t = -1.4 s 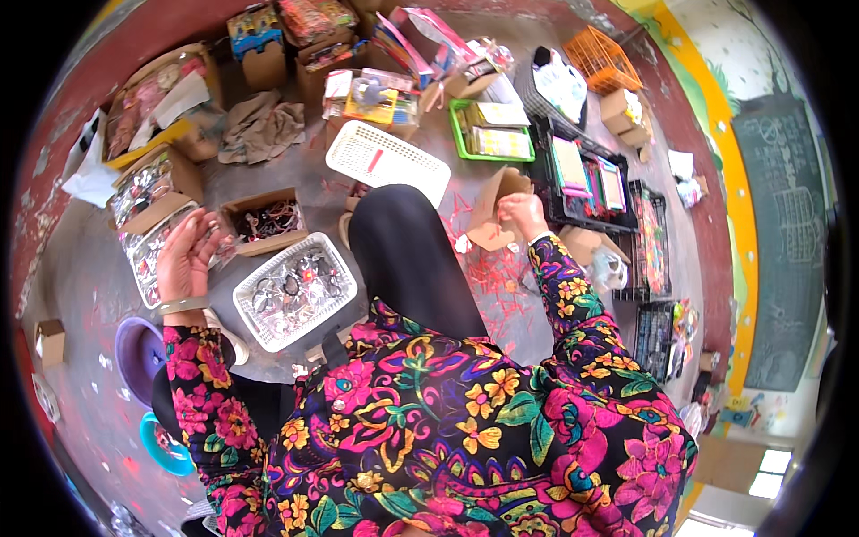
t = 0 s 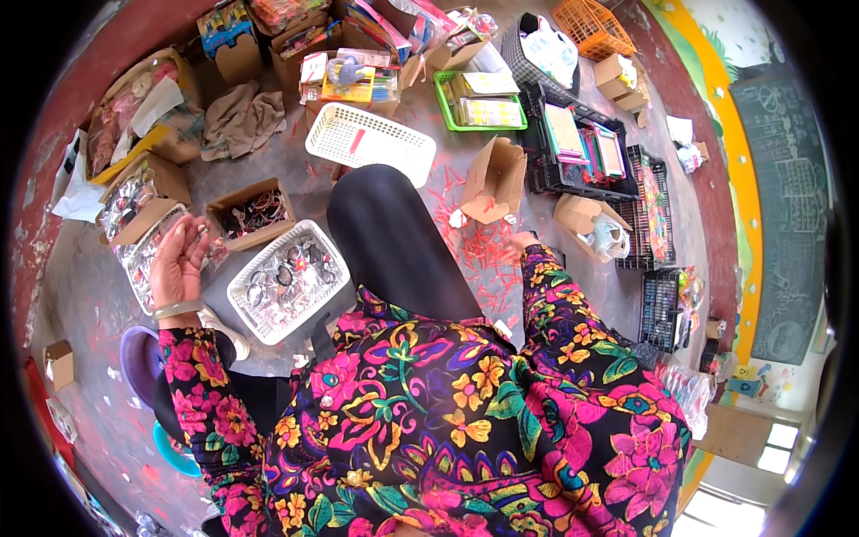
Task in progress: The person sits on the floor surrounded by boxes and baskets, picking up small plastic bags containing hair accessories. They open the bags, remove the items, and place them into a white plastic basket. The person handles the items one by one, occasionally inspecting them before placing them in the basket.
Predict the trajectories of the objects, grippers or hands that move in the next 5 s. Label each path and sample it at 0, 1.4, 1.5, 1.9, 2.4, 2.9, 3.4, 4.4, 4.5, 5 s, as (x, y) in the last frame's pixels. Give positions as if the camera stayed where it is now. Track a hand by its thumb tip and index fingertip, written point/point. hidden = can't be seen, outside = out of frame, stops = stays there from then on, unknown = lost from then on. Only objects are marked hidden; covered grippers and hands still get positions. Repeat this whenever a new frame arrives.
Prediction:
small clear bag with hair accessory: (205, 247) (189, 226) (193, 229) (203, 238) (199, 231) stops
right hand: (504, 246)/(501, 235) (193, 200)/(196, 196) (179, 211)/(182, 216) (186, 215)/(182, 217) (187, 207)/(186, 209) (187, 207)/(186, 206) (189, 204)/(181, 206) (198, 203)/(186, 213) (198, 203)/(184, 211) (183, 211)/(184, 211)

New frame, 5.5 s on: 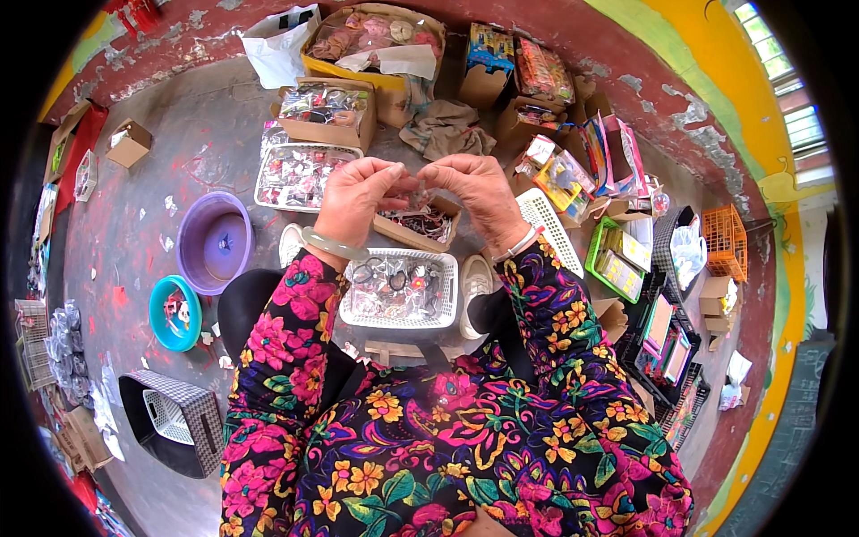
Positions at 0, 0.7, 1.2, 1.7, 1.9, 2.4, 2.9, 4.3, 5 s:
small clear bag with hair accessory: (417, 199) (415, 203) (422, 186) (399, 170) (392, 175) (397, 176) (404, 176) (406, 181) (407, 189)
left hand: (394, 167)/(404, 171) (389, 164)/(398, 170) (396, 167)/(406, 177) (381, 170)/(384, 171) (375, 172)/(375, 172) (372, 167)/(376, 171) (392, 181)/(391, 181) (394, 187)/(394, 187) (398, 190)/(394, 181)
right hand: (431, 172)/(425, 176) (425, 178)/(422, 184) (450, 157)/(443, 160) (427, 180)/(420, 175) (427, 191)/(419, 175) (431, 180)/(418, 164) (431, 168)/(418, 173) (414, 192)/(411, 167) (415, 190)/(412, 183)

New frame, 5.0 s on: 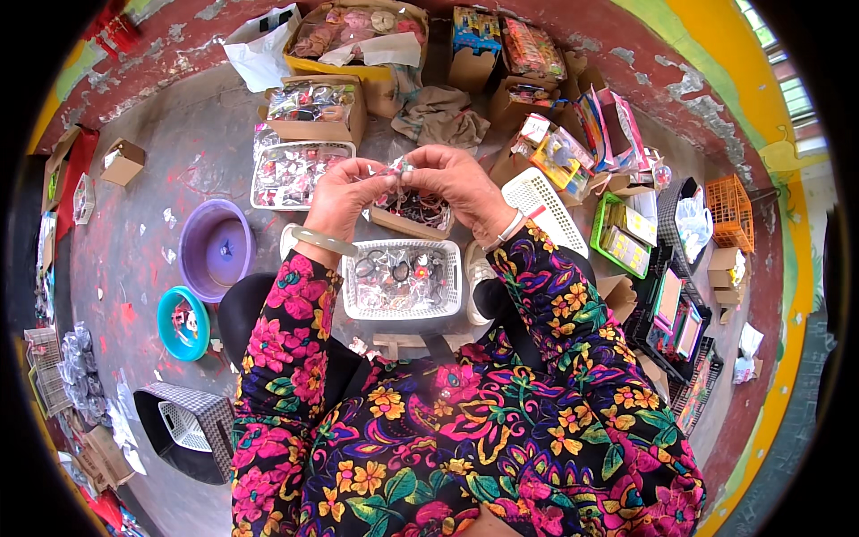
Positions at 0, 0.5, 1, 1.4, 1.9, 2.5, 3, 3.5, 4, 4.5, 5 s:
small clear bag with hair accessory: (397, 177) (400, 168) (408, 178) (405, 171) (406, 194) (392, 188) (398, 191) (390, 280) hidden hidden hidden
left hand: (388, 179)/(384, 170) (378, 169)/(379, 159) (393, 182)/(397, 181) (390, 187)/(393, 179) (391, 172)/(395, 176) (371, 161)/(380, 167) (332, 153)/(342, 149) (323, 164)/(340, 159) (333, 155)/(350, 154) (312, 152)/(321, 162) (343, 161)/(350, 174)
right hand: (405, 177)/(402, 170) (420, 157)/(414, 155) (421, 155)/(416, 161) (421, 156)/(418, 162) (413, 171)/(414, 179) (403, 172)/(404, 177) (416, 198)/(413, 200) (398, 290)/(401, 289) (402, 233)/(406, 234) (570, 199)/(571, 207) (539, 236)/(556, 228)

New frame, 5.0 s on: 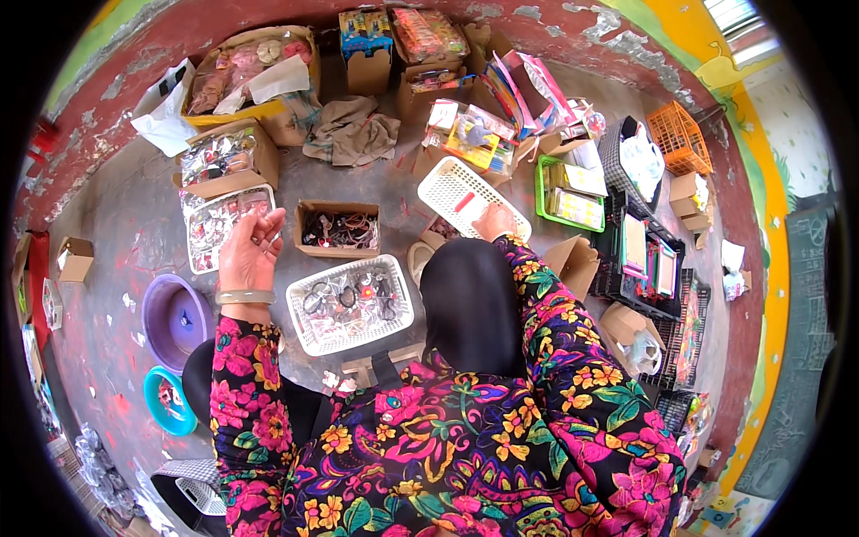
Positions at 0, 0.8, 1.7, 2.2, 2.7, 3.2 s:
stack of clear plastic bags with red strip: (478, 212) (318, 176) (307, 216) (295, 216) (289, 224) (248, 227)
left hand: (249, 214)/(258, 225) (266, 203)/(288, 191) (315, 224)/(323, 209) (309, 225)/(309, 209) (306, 223)/(307, 208) (252, 210)/(260, 202)
right hand: (476, 221)/(493, 208) (336, 174)/(336, 171) (297, 220)/(307, 225) (302, 212)/(307, 220) (299, 225)/(303, 221) (290, 236)/(300, 238)

